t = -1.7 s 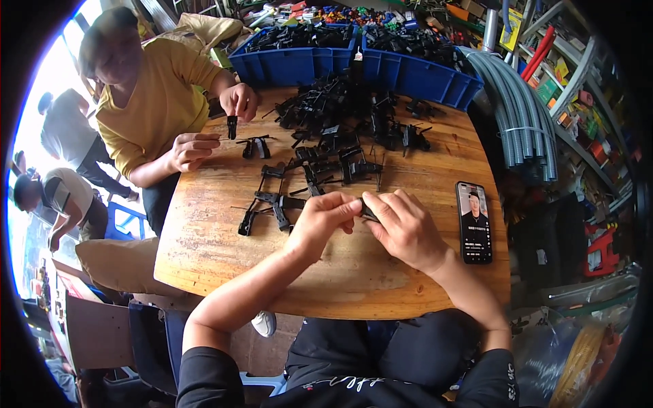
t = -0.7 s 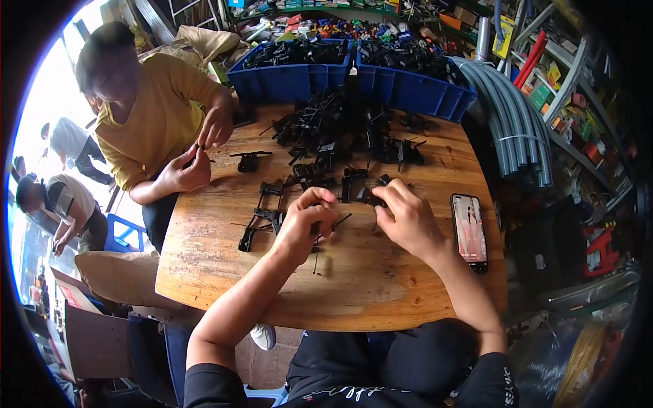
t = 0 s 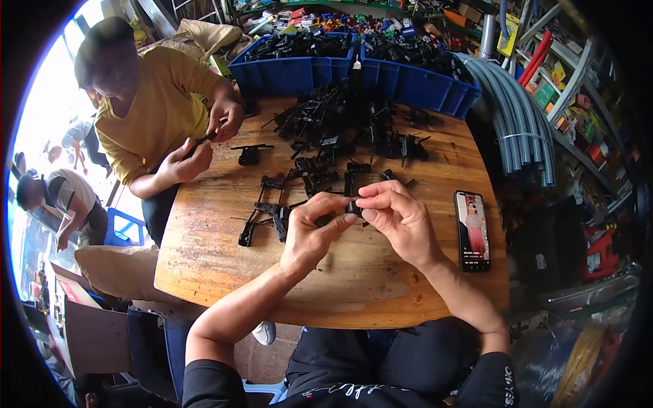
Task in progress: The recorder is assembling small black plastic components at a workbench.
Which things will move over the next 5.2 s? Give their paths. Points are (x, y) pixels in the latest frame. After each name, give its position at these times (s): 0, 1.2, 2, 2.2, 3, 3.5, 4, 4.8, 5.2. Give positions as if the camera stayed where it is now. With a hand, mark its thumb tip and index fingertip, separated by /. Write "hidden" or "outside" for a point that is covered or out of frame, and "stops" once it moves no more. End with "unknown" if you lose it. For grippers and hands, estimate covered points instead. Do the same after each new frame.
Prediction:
black plastic clip part: (353, 208) (351, 215) (316, 204) (328, 205) hidden hidden hidden hidden hidden
black plastic clip part: (392, 177) (392, 177) (387, 191) (370, 196) (353, 211) (354, 206) (352, 215) (307, 180) hidden
black plastic clip part: (358, 167) (358, 167) (358, 167) (358, 167) (358, 167) (358, 167) (358, 167) (375, 199) (374, 209)
left hand: (354, 218)/(351, 205) (350, 212)/(350, 211) (325, 202)/(324, 179) (348, 211)/(349, 199) (359, 218)/(351, 208) (349, 209)/(342, 202) (360, 219)/(351, 213) (292, 171)/(300, 161) (357, 213)/(351, 210)
right hand: (366, 213)/(362, 206) (353, 232)/(355, 198) (393, 201)/(393, 195) (380, 208)/(378, 197) (366, 214)/(367, 211) (362, 222)/(356, 206) (363, 222)/(362, 208) (384, 199)/(384, 196) (394, 197)/(388, 195)

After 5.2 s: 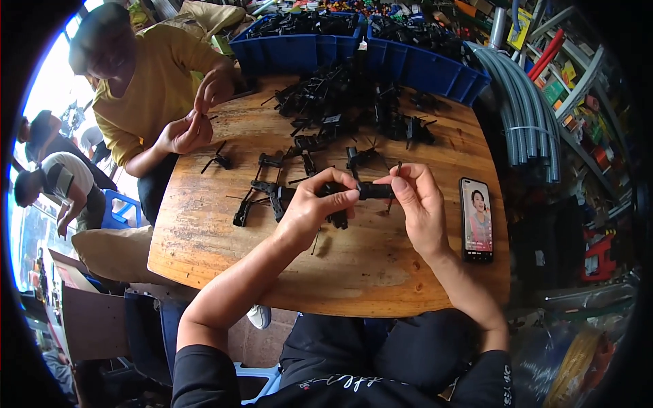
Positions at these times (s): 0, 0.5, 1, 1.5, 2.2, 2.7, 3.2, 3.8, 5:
black plastic clip part: (374, 191) (365, 199) (366, 208) (358, 200) (357, 202) hidden hidden hidden hidden
left hand: (356, 194)/(350, 191) (361, 209)/(353, 199) (363, 217)/(357, 203) (349, 191)/(348, 194) (358, 206)/(353, 203) (351, 199)/(327, 154) (321, 191)/(291, 132) (355, 207)/(365, 177) unknown
right hand: (397, 179)/(390, 176) (377, 200)/(376, 195) (377, 201)/(370, 202) (363, 221)/(360, 183) (362, 214)/(363, 194) (323, 160)/(305, 165) (341, 107)/(319, 114) outside/(344, 7) unknown

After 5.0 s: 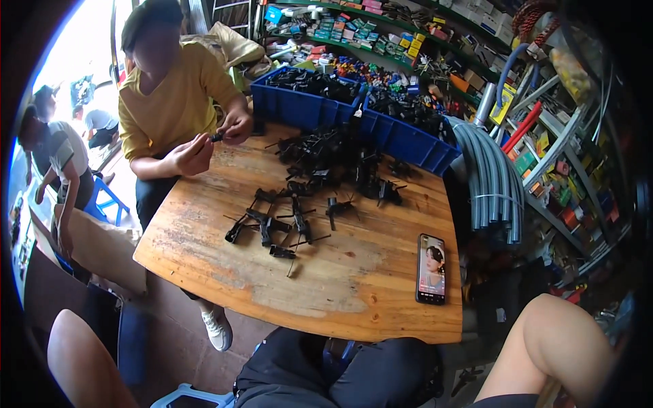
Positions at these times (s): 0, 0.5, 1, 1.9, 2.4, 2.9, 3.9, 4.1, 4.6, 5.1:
black plastic clip part: (283, 252) (283, 252) (283, 252) (366, 210) (359, 209) (363, 204) (322, 182) (315, 195) hidden hidden
black plastic clip part: (300, 219) (300, 219) (300, 219) (300, 219) (300, 219) (313, 221) (337, 224) (344, 211) (344, 211) (345, 231)

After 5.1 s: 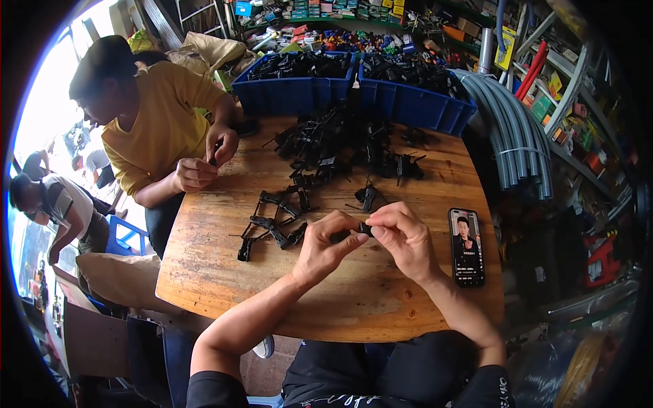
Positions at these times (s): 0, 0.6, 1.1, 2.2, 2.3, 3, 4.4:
black plastic clip part: (363, 228) (364, 225) (364, 231) (333, 242) (334, 243) hidden hidden
black plastic clip part: (296, 235) (296, 235) (296, 235) (358, 214) (358, 216) (355, 219) (353, 221)
left hand: (366, 237)/(358, 229) (356, 224)/(354, 221) (367, 235)/(359, 232) (351, 216)/(353, 224) (351, 217)/(353, 224) (358, 228)/(353, 222) (351, 219)/(349, 226)
right hand: (378, 228)/(376, 221) (374, 237)/(366, 221) (371, 241)/(369, 218) (373, 225)/(367, 222) (374, 224)/(367, 220) (368, 219)/(365, 216) (359, 232)/(358, 207)

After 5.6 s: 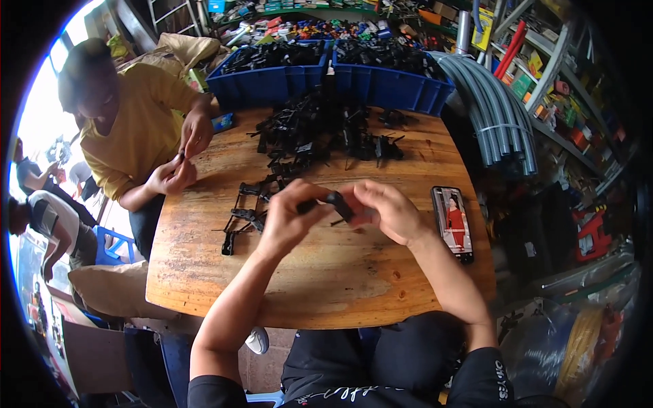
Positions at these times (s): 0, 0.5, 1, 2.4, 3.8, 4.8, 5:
left hand: (328, 206)/(326, 191) (328, 208)/(326, 205) (334, 220)/(330, 209) (332, 215)/(329, 212) (348, 229)/(351, 203) (346, 236)/(352, 215) (344, 232)/(350, 214)
right hand: (353, 199)/(341, 199) (345, 202)/(343, 197) (344, 204)/(343, 206) (330, 222)/(337, 212) (331, 18)/(323, 31) (282, 57)/(290, 50) (302, 60)/(306, 51)

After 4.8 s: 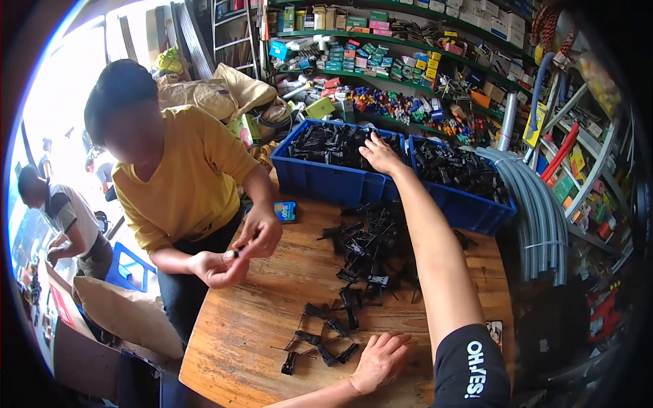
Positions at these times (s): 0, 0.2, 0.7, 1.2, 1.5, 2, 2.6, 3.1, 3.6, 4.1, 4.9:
small cluster of black plastic parts: hidden hidden (415, 308) (428, 328) (428, 328) (428, 328) (428, 328) hidden hidden hidden hidden
pile of black plastic parts: (375, 245) (375, 245) (375, 245) (375, 245) (375, 245) (364, 269) (385, 294) stops
left hand: (401, 358)/(411, 343) (399, 355)/(409, 342) (389, 332)/(396, 329) (386, 329)/(394, 326) (393, 334)/(400, 331) (394, 335)/(401, 333) (401, 352)/(412, 344) (404, 345)/(407, 350) (407, 348)/(407, 339) (405, 358)/(409, 343) (411, 357)/(405, 351)
right hand: (357, 148)/(364, 138) (379, 159)/(383, 147) (407, 287)/(410, 275) (453, 226)/(457, 223) (416, 234)/(417, 232) (374, 232)/(381, 227) (456, 297)/(447, 289) (417, 354)/(421, 350) (424, 343)/(425, 328) (417, 347)/(411, 347) (410, 355)/(413, 343)

